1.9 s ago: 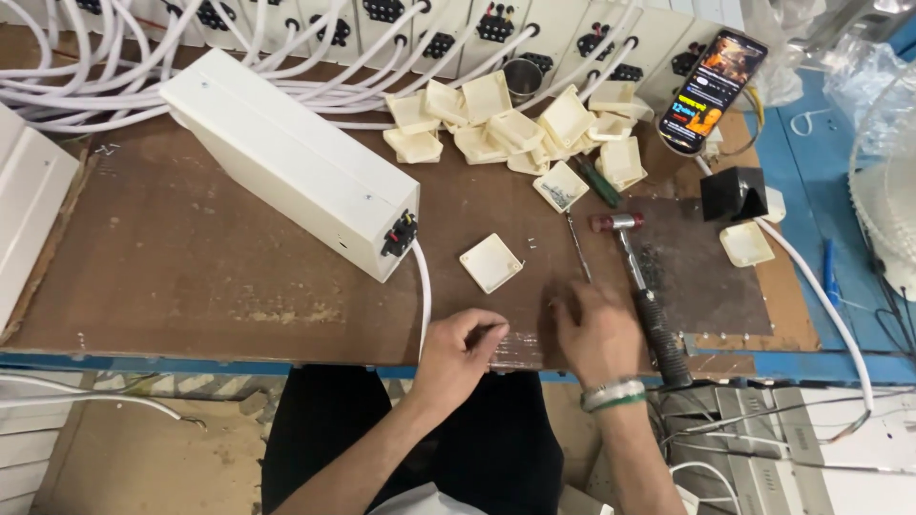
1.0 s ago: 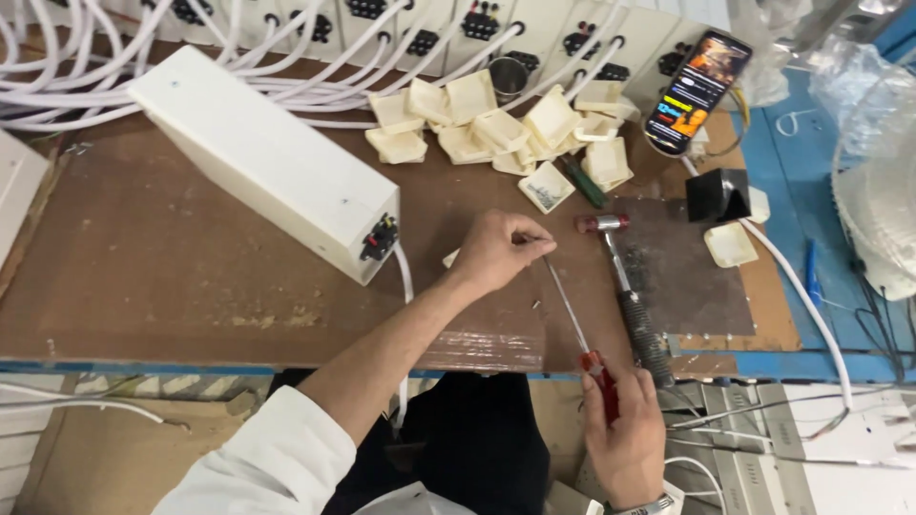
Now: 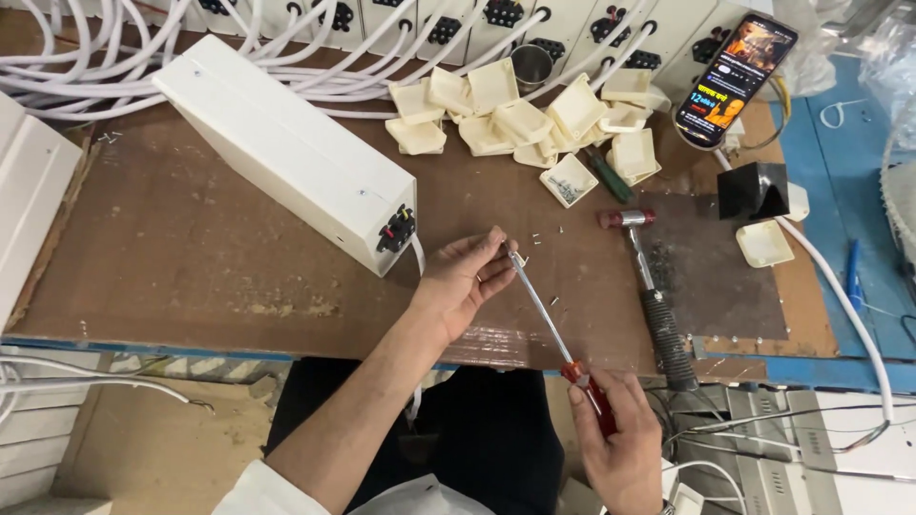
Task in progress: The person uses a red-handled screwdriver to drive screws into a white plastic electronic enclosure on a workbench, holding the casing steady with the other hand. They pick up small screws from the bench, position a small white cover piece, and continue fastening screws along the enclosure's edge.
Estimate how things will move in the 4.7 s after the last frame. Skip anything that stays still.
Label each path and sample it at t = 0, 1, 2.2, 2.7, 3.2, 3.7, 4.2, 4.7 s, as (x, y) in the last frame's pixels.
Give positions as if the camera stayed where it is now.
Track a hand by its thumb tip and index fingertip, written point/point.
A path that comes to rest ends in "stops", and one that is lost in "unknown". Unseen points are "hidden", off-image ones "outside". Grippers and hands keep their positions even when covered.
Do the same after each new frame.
red-handled screwdriver: (561, 346) (588, 340) (519, 295) (531, 278) (518, 292) (535, 349) (549, 354) (553, 350)
small white square cover: (490, 262) (490, 259) (471, 347) (471, 339) (428, 310) (412, 277) (416, 281) (456, 295)
small metal screw: (508, 248) (549, 228) (521, 187) (534, 162) (477, 173) (449, 259) (460, 263) (477, 252)
left hand: (495, 240)/(501, 240) (499, 291)/(489, 247) (482, 328)/(487, 309) (441, 333)/(472, 319) (410, 299)/(437, 303) (398, 277)/(403, 273) (409, 284)/(406, 273) (456, 312)/(454, 279)
right hand: (576, 391)/(590, 366) (616, 380)/(595, 390) (504, 350)/(503, 341) (489, 344)/(512, 326) (510, 349)/(530, 336) (553, 395)/(563, 367) (571, 397)/(582, 367) (568, 398)/(582, 372)

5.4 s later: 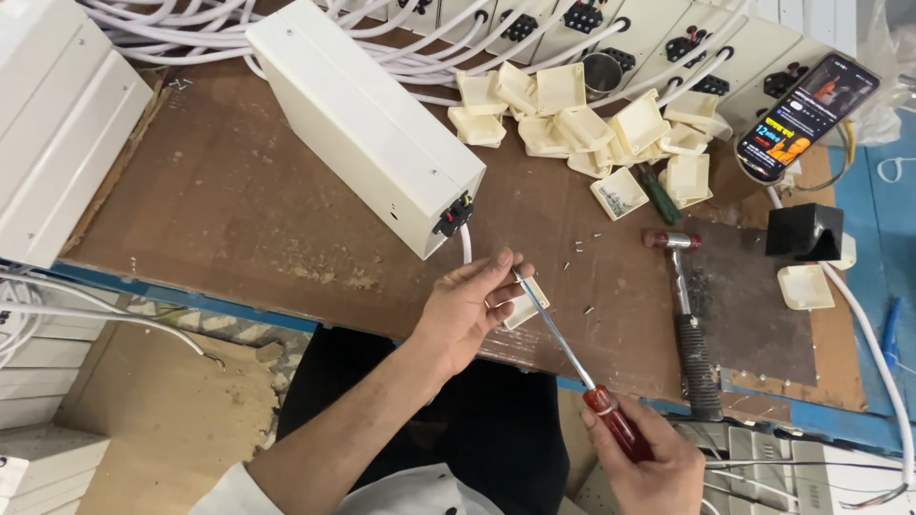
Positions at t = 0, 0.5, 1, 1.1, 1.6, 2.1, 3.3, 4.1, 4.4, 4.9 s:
red-handled screwdriver: (580, 369) (588, 377) (582, 364) (594, 360) (606, 356) (587, 368) (573, 327) (577, 313) (569, 297) (567, 288)
small white square cover: (521, 302) (521, 302) (521, 302) (516, 301) (516, 266) (467, 256) (467, 249) (466, 239) (455, 226) (453, 222)
small metal screw: (512, 266) (519, 280) (529, 254) (546, 241) (560, 237) (508, 258) (494, 224) hidden hidden hidden
left hand: (505, 261)/(514, 264) (509, 269)/(521, 274) (526, 295)/(531, 275) (525, 317)/(527, 281) (502, 307)/(499, 291) (466, 282)/(462, 258) (471, 280)/(465, 266) (454, 252)/(466, 251) (448, 237)/(459, 240) (442, 235)/(455, 242)
right hand: (592, 416)/(606, 392) (602, 425)/(625, 395) (598, 415)/(594, 403) (607, 408)/(601, 399) (615, 408)/(618, 394) (607, 411)/(617, 396) (594, 368)/(598, 355) (597, 354)/(609, 331) (586, 332)/(598, 311) (605, 324)/(605, 316)

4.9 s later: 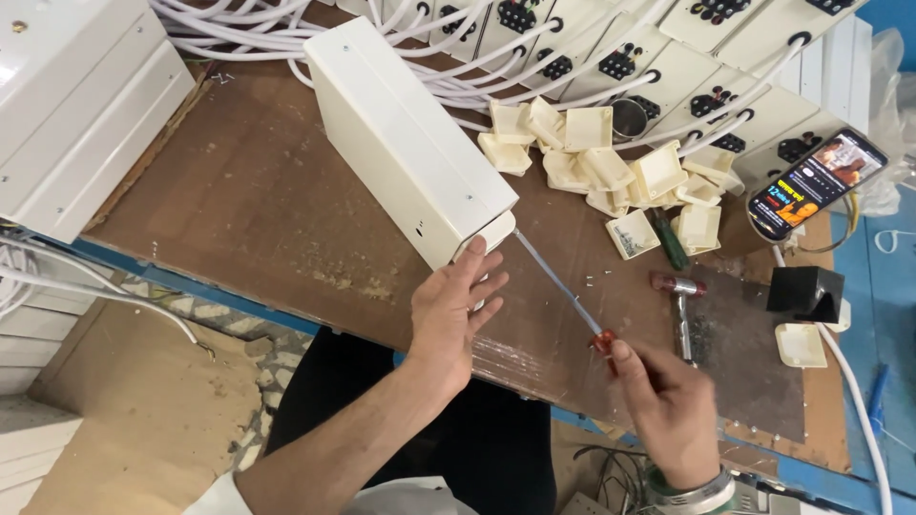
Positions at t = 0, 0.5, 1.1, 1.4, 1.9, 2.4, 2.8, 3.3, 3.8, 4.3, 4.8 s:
red-handled screwdriver: (584, 315) (578, 326) (587, 318) (576, 319) (589, 318) (598, 321) (601, 332) (595, 346) (591, 347) (581, 329) (601, 359)
small metal screw: hidden (508, 232) (505, 232) (503, 230) (510, 233) (515, 233) (518, 248) (515, 254) (515, 250) (505, 238) hidden
left hand: (475, 249)/(482, 258) (466, 251)/(477, 259) (458, 254)/(472, 260) (444, 284)/(456, 290) (492, 130)/(466, 126) (493, 139)/(471, 145) (488, 144)/(467, 149) (484, 153)/(470, 154) (477, 145)/(464, 154) (472, 137)/(467, 143) (484, 146)/(478, 145)
right hand: (619, 354)/(619, 347) (618, 371)/(616, 381) (610, 354)/(622, 338) (595, 372)/(615, 356) (604, 364)/(621, 342) (620, 357)/(633, 340) (626, 366)/(640, 351) (617, 370)/(629, 364) (623, 374)/(614, 373) (617, 357)/(608, 343) (616, 390)/(609, 380)

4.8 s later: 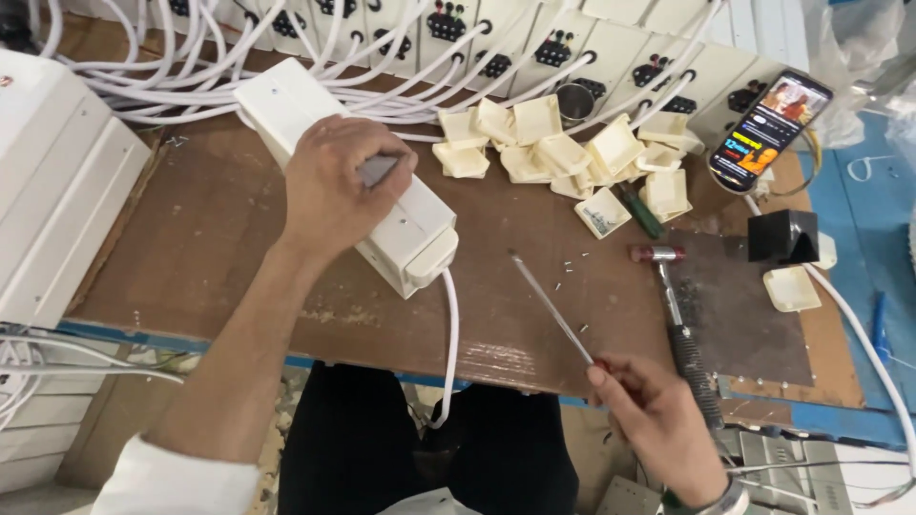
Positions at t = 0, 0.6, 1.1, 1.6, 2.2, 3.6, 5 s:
red-handled screwdriver: (580, 348) (660, 399) (595, 389) (557, 415) (552, 413) (523, 379) (522, 372)
small metal screw: hidden (569, 273) (552, 327) (500, 313) (482, 323) (443, 297) (437, 289)
left hand: (412, 165)/(406, 165) (568, 289)/(560, 288) (546, 335)/(547, 327) (490, 300)/(494, 313) (479, 315)/(482, 321) (410, 299)/(434, 282) (427, 308)/(453, 301)
right hand: (599, 377)/(592, 367) (661, 434)/(656, 421) (597, 441)/(602, 417) (576, 467)/(581, 434) (572, 459)/(586, 423) (541, 428)/(550, 393) (544, 402)/(540, 381)

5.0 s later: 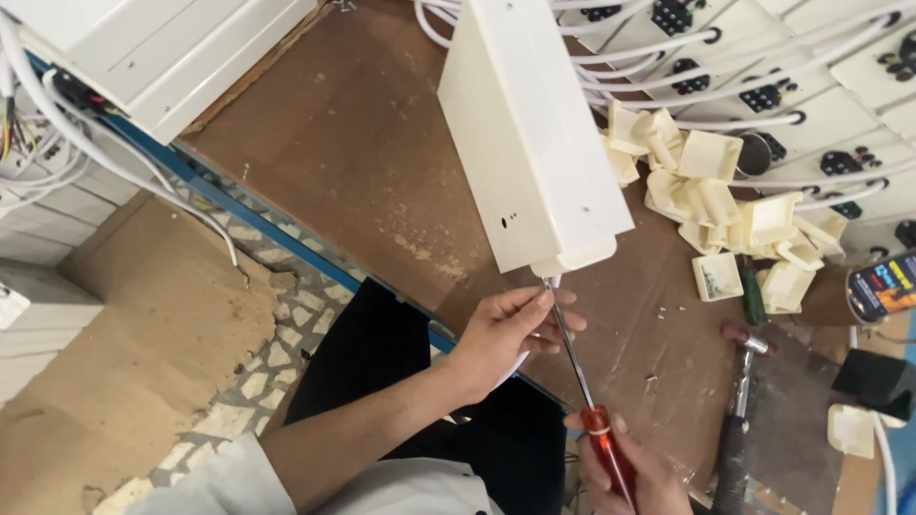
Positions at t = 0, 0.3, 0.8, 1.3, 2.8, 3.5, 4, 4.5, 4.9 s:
red-handled screwdriver: (587, 396) (581, 398) (576, 397) (571, 395) (559, 397) (559, 389) (555, 388) stops
small metal screw: (547, 282) (535, 285) (535, 282) (534, 279) (529, 288) (521, 284) stops
left hand: (544, 299)/(568, 303) (551, 302)/(556, 308) (549, 303)/(549, 310) (549, 308)/(556, 313) (551, 40)/outside (540, 38)/outside (541, 34)/outside (541, 33)/outside (545, 31)/outside

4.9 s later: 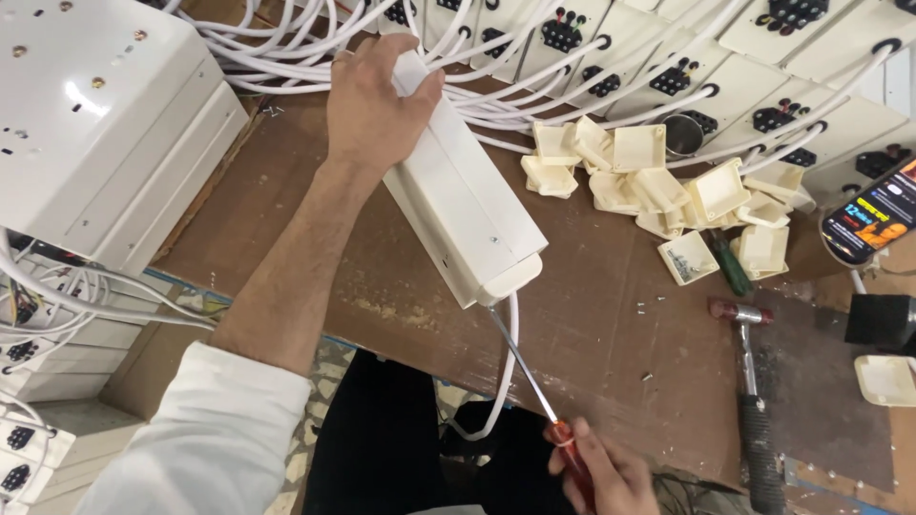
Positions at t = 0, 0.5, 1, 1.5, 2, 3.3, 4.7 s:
red-handled screwdriver: (545, 406) (546, 406) (553, 407) (550, 409) (548, 403) (540, 413) (608, 432)
left hand: (434, 80)/(410, 45) (433, 82)/(410, 48) (429, 86)/(407, 51) (429, 85)/(408, 50) (426, 80)/(405, 46) (418, 84)/(401, 49) (643, 269)/(647, 250)
right hand: (578, 434)/(558, 438) (569, 442)/(568, 439) (574, 443)/(574, 431) (578, 431)/(561, 436) (580, 434)/(561, 430) (577, 437)/(552, 435) (625, 468)/(607, 466)

